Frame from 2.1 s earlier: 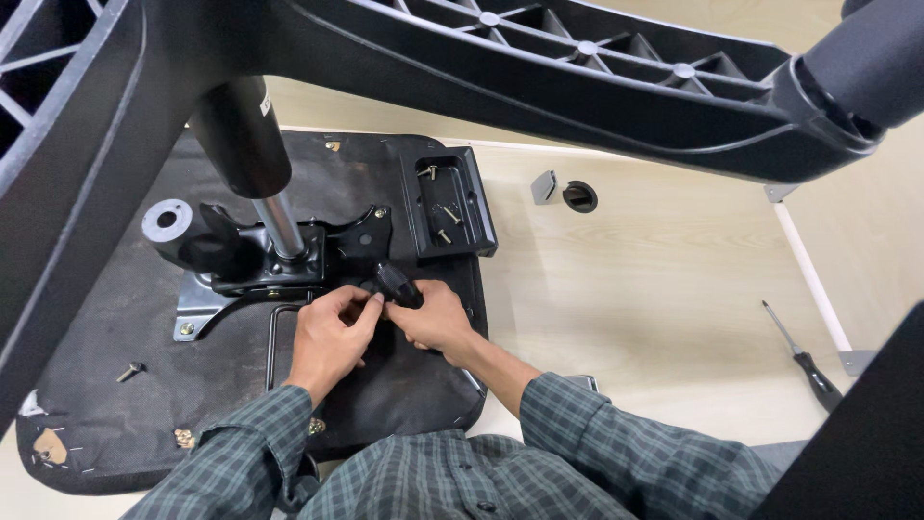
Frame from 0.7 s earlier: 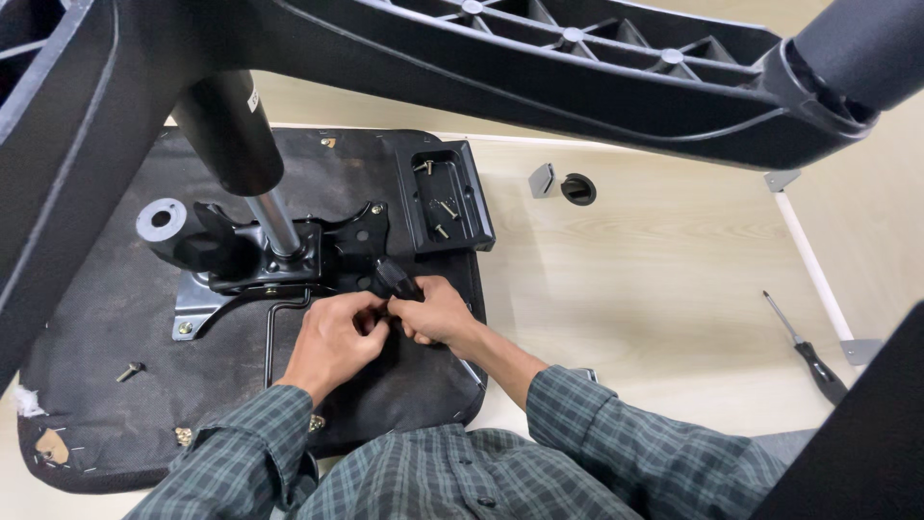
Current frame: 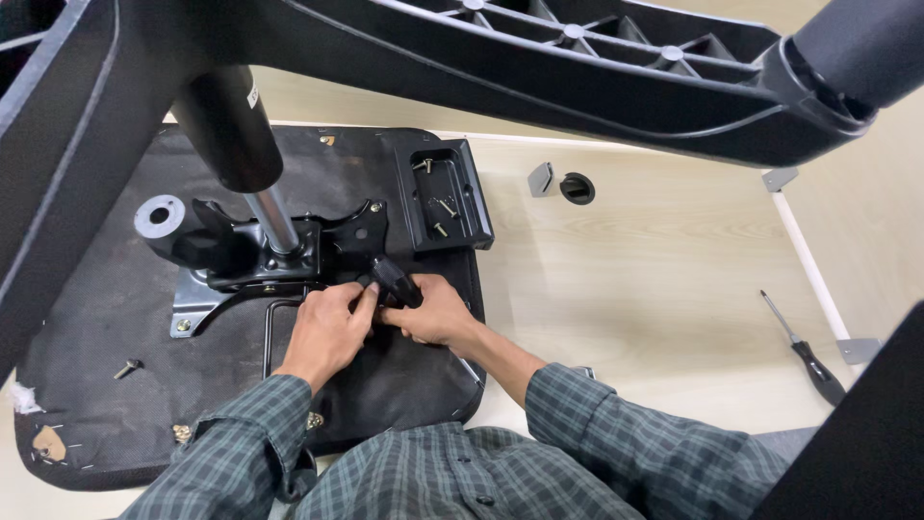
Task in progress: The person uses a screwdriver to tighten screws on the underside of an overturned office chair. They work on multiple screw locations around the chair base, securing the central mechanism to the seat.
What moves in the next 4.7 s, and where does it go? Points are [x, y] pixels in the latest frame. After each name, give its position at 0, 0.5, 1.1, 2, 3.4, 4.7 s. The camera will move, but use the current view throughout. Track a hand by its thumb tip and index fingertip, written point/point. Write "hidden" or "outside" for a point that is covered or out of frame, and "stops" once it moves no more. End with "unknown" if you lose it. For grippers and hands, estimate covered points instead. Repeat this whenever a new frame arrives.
black-handled screwdriver: [409, 292] [409, 292] [410, 292] [409, 293] [395, 256] [398, 252]
left hand: [375, 290]/[368, 311] [381, 312]/[374, 303] [377, 311]/[378, 303] [382, 314]/[380, 300] [394, 315]/[385, 305] [391, 322]/[381, 312]
right hand: [382, 315]/[394, 310] [390, 311]/[393, 307] [389, 310]/[393, 307] [391, 311]/[390, 307] [369, 270]/[388, 257] [374, 272]/[372, 253]

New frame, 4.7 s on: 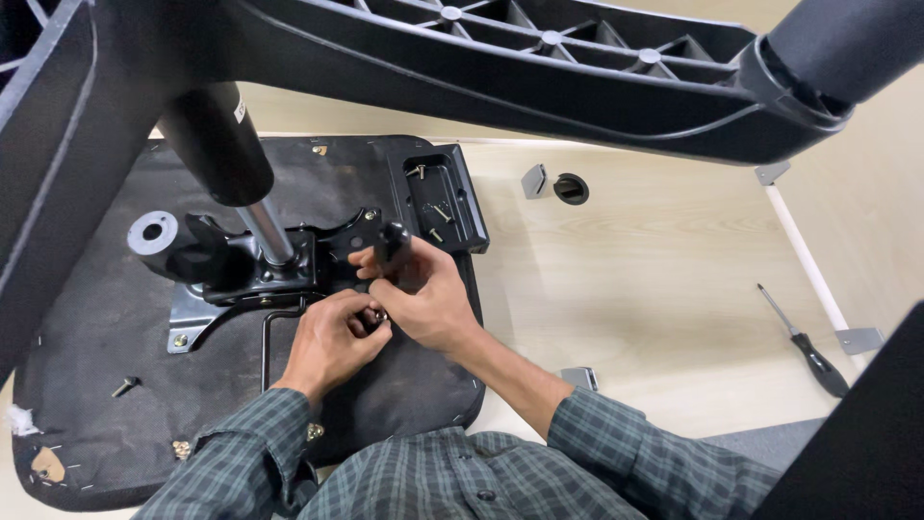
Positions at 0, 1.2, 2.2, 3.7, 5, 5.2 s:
black-handled screwdriver: [390, 257] [417, 290] [420, 287] [420, 288] [425, 285] [428, 284]
right hand: [366, 278]/[364, 258] [382, 315]/[401, 314] [389, 309]/[407, 309] [391, 312]/[404, 313] [394, 303]/[411, 304] [397, 300]/[418, 299]

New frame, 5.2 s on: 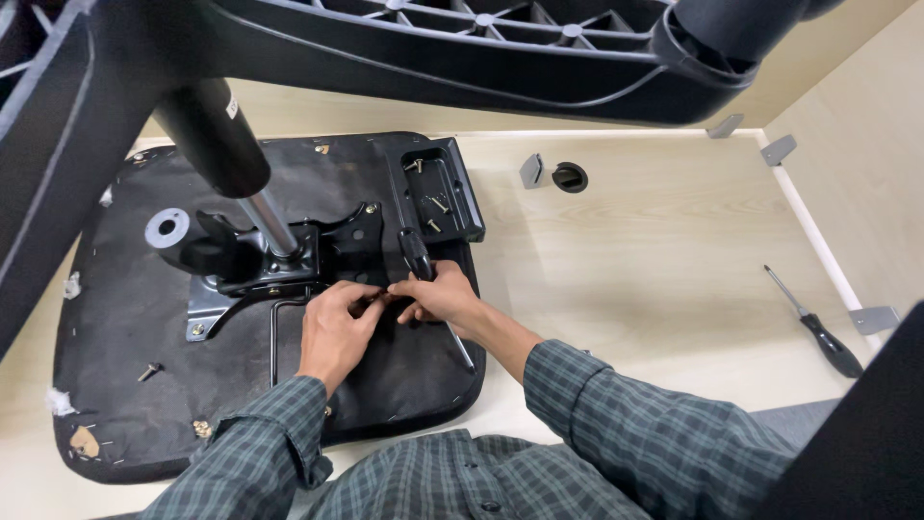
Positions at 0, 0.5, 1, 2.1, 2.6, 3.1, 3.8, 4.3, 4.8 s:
black-handled screwdriver: [423, 270] [422, 276] [401, 279] [196, 302] [135, 318] [143, 321] [89, 371] [79, 378] [35, 349]
small metal screw: hidden [388, 300] hidden [146, 321] hidden hidden [55, 417] hidden hidden
left hand: [382, 299]/[377, 290] [379, 300]/[381, 293] [362, 309]/[367, 295] [123, 323]/[136, 317] [109, 319]/[105, 293] [85, 333]/[96, 297] [51, 412]/[75, 396] [60, 421]/[84, 424] [58, 431]/[82, 435]
right hand: [393, 286]/[414, 285] [395, 290]/[409, 294] [376, 302]/[390, 301] [157, 317]/[162, 322] [113, 362]/[130, 349] [100, 354]/[124, 346] [64, 437]/[82, 395] [58, 446]/[75, 412] outside/[49, 367]

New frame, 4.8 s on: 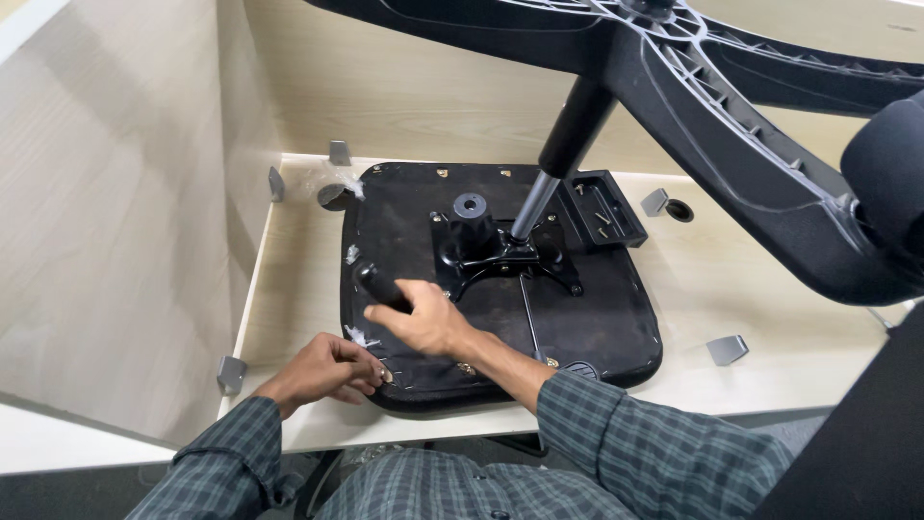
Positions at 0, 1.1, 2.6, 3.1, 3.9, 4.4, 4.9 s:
black-handled screwdriver: [393, 296] [399, 295] [396, 296] [388, 299] [379, 307] [379, 311] [386, 302]
right hand: [370, 312]/[390, 313] [369, 309]/[375, 308] [368, 306]/[377, 315] [359, 312]/[376, 322] [360, 340]/[360, 312] [373, 339]/[360, 313] [375, 326]/[361, 294]

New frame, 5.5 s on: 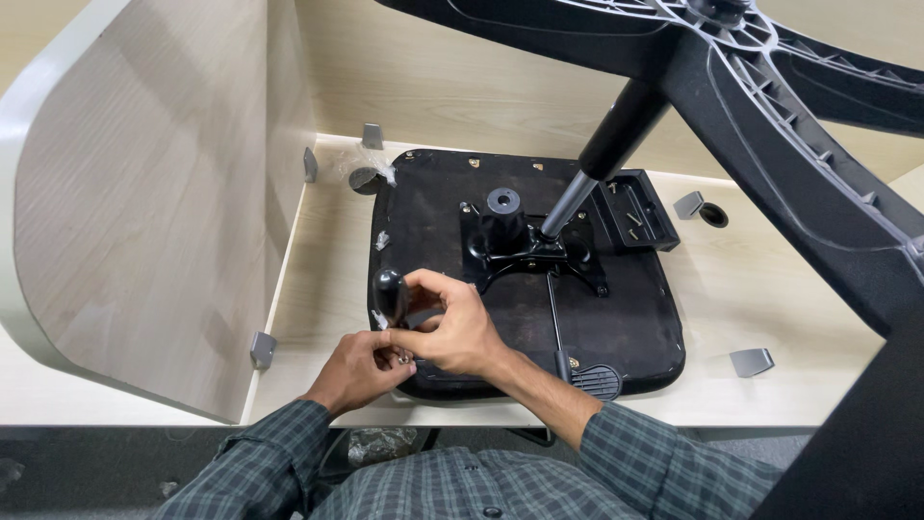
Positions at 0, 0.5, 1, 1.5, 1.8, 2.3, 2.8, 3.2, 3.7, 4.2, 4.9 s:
black-handled screwdriver: [391, 305] [402, 308] [432, 300] [433, 294] [423, 299] [403, 305] [402, 297] [431, 269] [429, 318] stops
right hand: [389, 336]/[391, 305] [395, 334]/[393, 315] [421, 319]/[407, 300] [418, 313]/[406, 294] [411, 320]/[396, 303] [389, 331]/[393, 311] [398, 326]/[380, 298] [412, 285]/[416, 277] [407, 346]/[427, 341] [411, 363]/[431, 345] [411, 355]/[431, 338]

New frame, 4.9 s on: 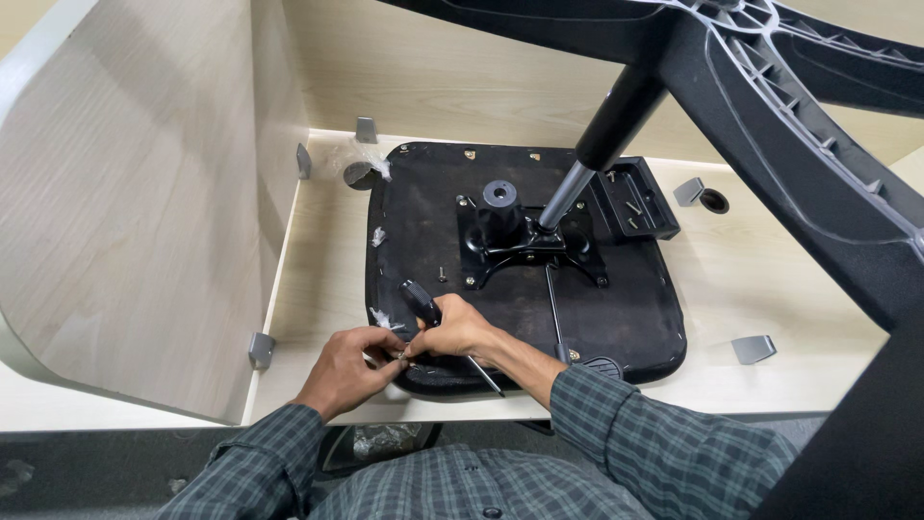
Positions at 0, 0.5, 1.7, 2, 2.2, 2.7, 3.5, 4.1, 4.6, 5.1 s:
black-handled screwdriver: [430, 313] [431, 310] [437, 263] [419, 259] [408, 282] [411, 298] [379, 327] [401, 290] [431, 253] [431, 318]
left hand: [402, 364]/[401, 353] [410, 359]/[395, 355] [409, 359]/[395, 360] [411, 357]/[399, 359] [412, 356]/[398, 360] [412, 354]/[400, 357] [407, 352]/[406, 335] [408, 361]/[398, 359] [409, 349]/[397, 352] [411, 355]/[403, 352]
right hand: [408, 352]/[428, 335] [411, 343]/[429, 330] [412, 261]/[420, 282] [387, 262]/[400, 274] [378, 293]/[399, 301] [380, 307]/[398, 320] [381, 350]/[377, 327] [384, 320]/[384, 289] [413, 270]/[410, 253] [410, 342]/[428, 339]

